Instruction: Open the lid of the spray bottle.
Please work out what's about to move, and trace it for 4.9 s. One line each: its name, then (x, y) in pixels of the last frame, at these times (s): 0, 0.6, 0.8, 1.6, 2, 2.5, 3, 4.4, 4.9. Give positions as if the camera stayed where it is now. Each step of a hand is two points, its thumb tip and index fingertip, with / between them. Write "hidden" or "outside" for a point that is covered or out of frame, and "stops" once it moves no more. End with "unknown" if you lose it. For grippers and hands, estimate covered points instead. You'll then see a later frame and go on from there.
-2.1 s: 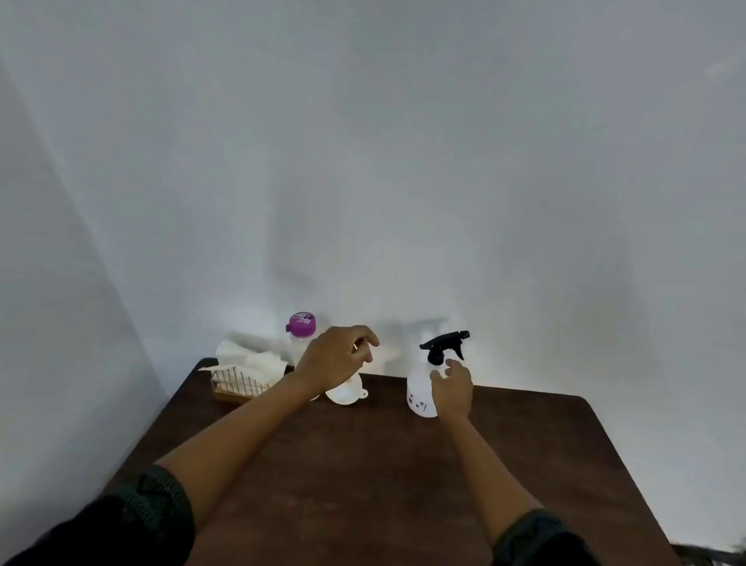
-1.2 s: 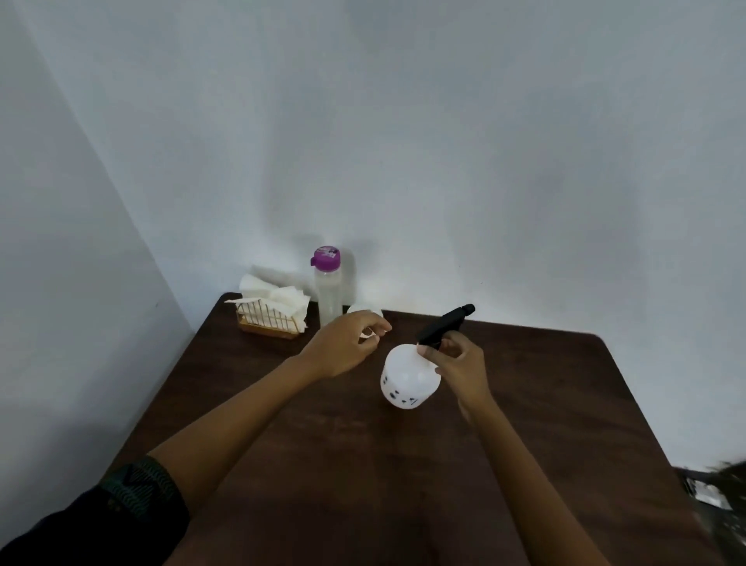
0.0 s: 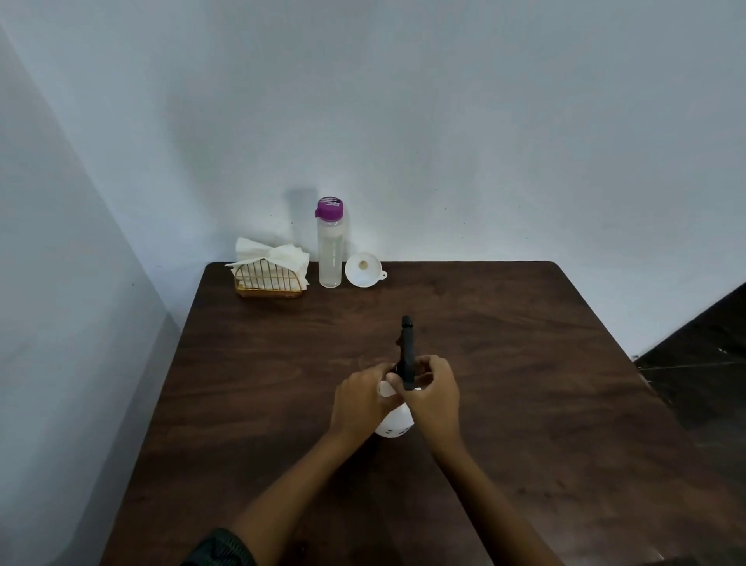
right hand: (386, 377)/(407, 364) (397, 381)/(397, 365) (396, 383)/(415, 349) (395, 384)/(406, 354) (391, 378)/(400, 357) (393, 380)/(394, 355) (389, 376)/(397, 360) (381, 377)/(405, 362) (397, 377)/(399, 367)

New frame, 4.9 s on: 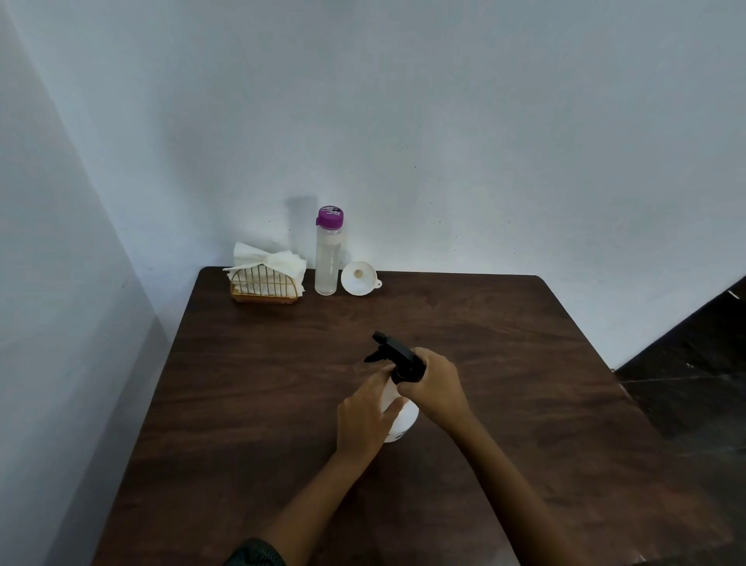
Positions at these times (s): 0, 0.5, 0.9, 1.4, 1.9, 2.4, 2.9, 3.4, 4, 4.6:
black trigger spray head with tube: (396, 356) (395, 358) (394, 358) (395, 355) (394, 355) (393, 356) (400, 361) (440, 341) (505, 303) (555, 318)
right hand: (396, 382)/(399, 373) (383, 383)/(405, 369) (393, 385)/(394, 362) (388, 380)/(401, 365) (385, 376)/(396, 364) (386, 380)/(395, 359) (398, 384)/(406, 379) (424, 370)/(421, 357) (479, 333)/(482, 320) (531, 330)/(548, 317)

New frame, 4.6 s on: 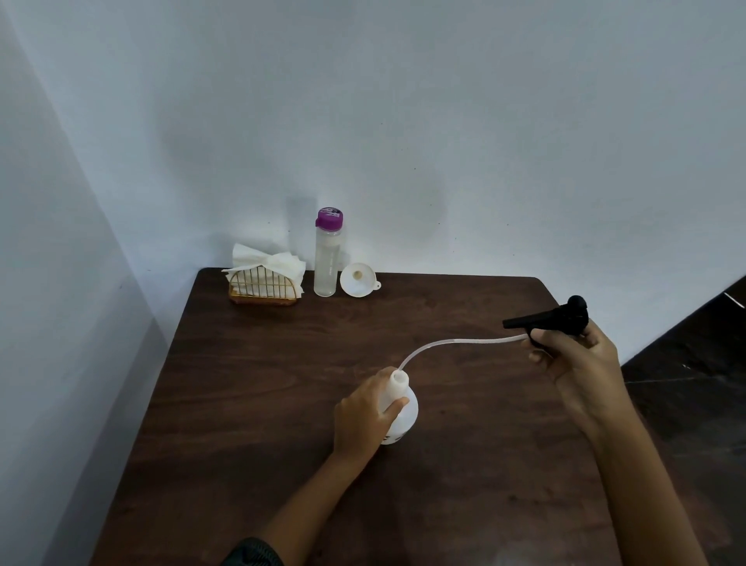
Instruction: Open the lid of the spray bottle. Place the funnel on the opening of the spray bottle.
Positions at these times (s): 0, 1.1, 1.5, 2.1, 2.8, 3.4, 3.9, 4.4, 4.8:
white spray bottle body: (397, 415) (386, 414) (382, 414) (385, 417) (379, 416) stops
black trigger spray head with tube: (555, 321) (463, 355) (440, 371) (442, 378) stops
white plastic funnel: (359, 280) (359, 280) (359, 280) (359, 280) (359, 280) (361, 282) (385, 291) (409, 339) (408, 344)
left hand: (407, 396)/(391, 366) (407, 398)/(393, 373) (408, 398)/(392, 372) (416, 398)/(394, 364) (348, 276)/(345, 276) (350, 291)/(336, 282) (364, 294)/(360, 285) (385, 340)/(389, 334) (385, 341)/(393, 351)
right hand: (530, 332)/(548, 320) (476, 369)/(472, 360) (453, 377)/(453, 372) (452, 348)/(459, 343) (385, 282)/(384, 273) (381, 287)/(375, 284) (406, 294)/(402, 287) (443, 339)/(434, 334) (440, 338)/(435, 349)

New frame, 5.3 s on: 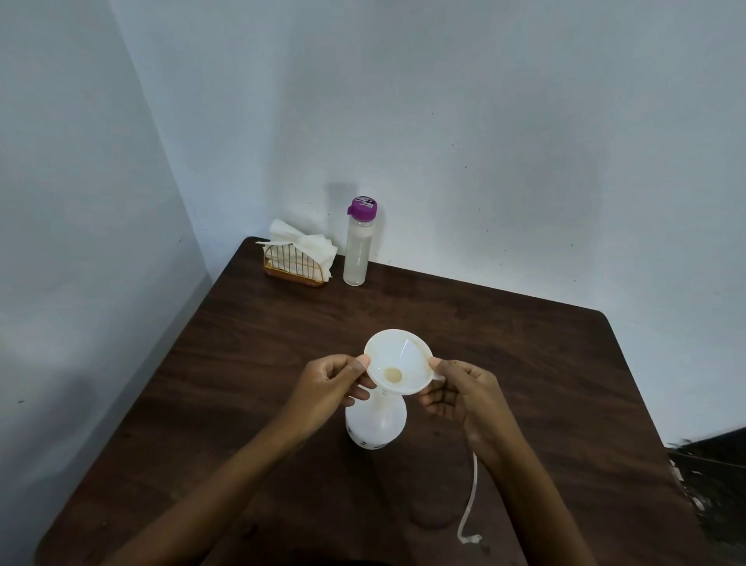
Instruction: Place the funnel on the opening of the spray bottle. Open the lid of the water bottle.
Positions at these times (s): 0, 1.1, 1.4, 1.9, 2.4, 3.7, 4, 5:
translucent water bottle: (358, 252) (358, 252) (358, 252) (357, 256) (406, 253) hidden (504, 412) (495, 421)
purple bottle cap: (362, 209) (362, 209) (362, 209) (363, 210) (433, 196) (548, 353) (557, 359) (540, 365)
left hand: (365, 354)/(373, 376) (350, 313)/(354, 320) (341, 246)/(346, 249) (361, 242)/(354, 205) (441, 221)/(427, 180) (584, 379)/(563, 327) (552, 386)/(557, 314) (556, 414)/(588, 331)
right hand: (428, 361)/(419, 373) (412, 304)/(414, 312) (383, 239)/(386, 234) (350, 227)/(362, 207) (413, 209)/(434, 176) unknown

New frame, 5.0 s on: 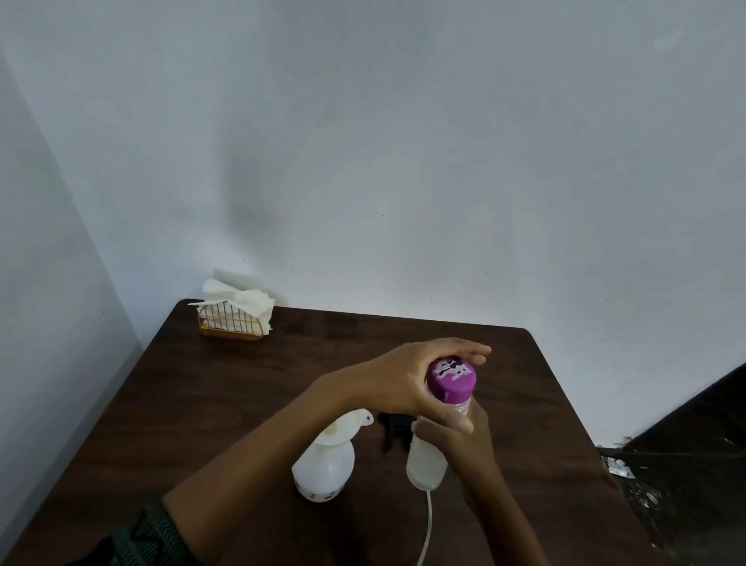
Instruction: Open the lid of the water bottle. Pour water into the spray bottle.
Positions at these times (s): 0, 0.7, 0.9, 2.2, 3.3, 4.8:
white plastic funnel: (342, 427) (342, 427) (342, 427) (342, 427) (342, 427) (335, 412)
translucent water bottle: (434, 443) (437, 440) (439, 441) (446, 412) (428, 422) (407, 414)
purple bottle cap: (451, 379) (453, 378) (450, 380) (375, 348) (246, 475) hidden
left hand: (467, 421)/(484, 343) (458, 404)/(480, 345) (446, 404)/(473, 344) (388, 361)/(388, 323) (270, 481)/(246, 435) (304, 407)/(310, 389)
right hand: (410, 428)/(426, 388) (412, 429)/(426, 393) (416, 430)/(425, 394) (419, 416)/(429, 386) (399, 428)/(410, 396) (389, 440)/(384, 404)

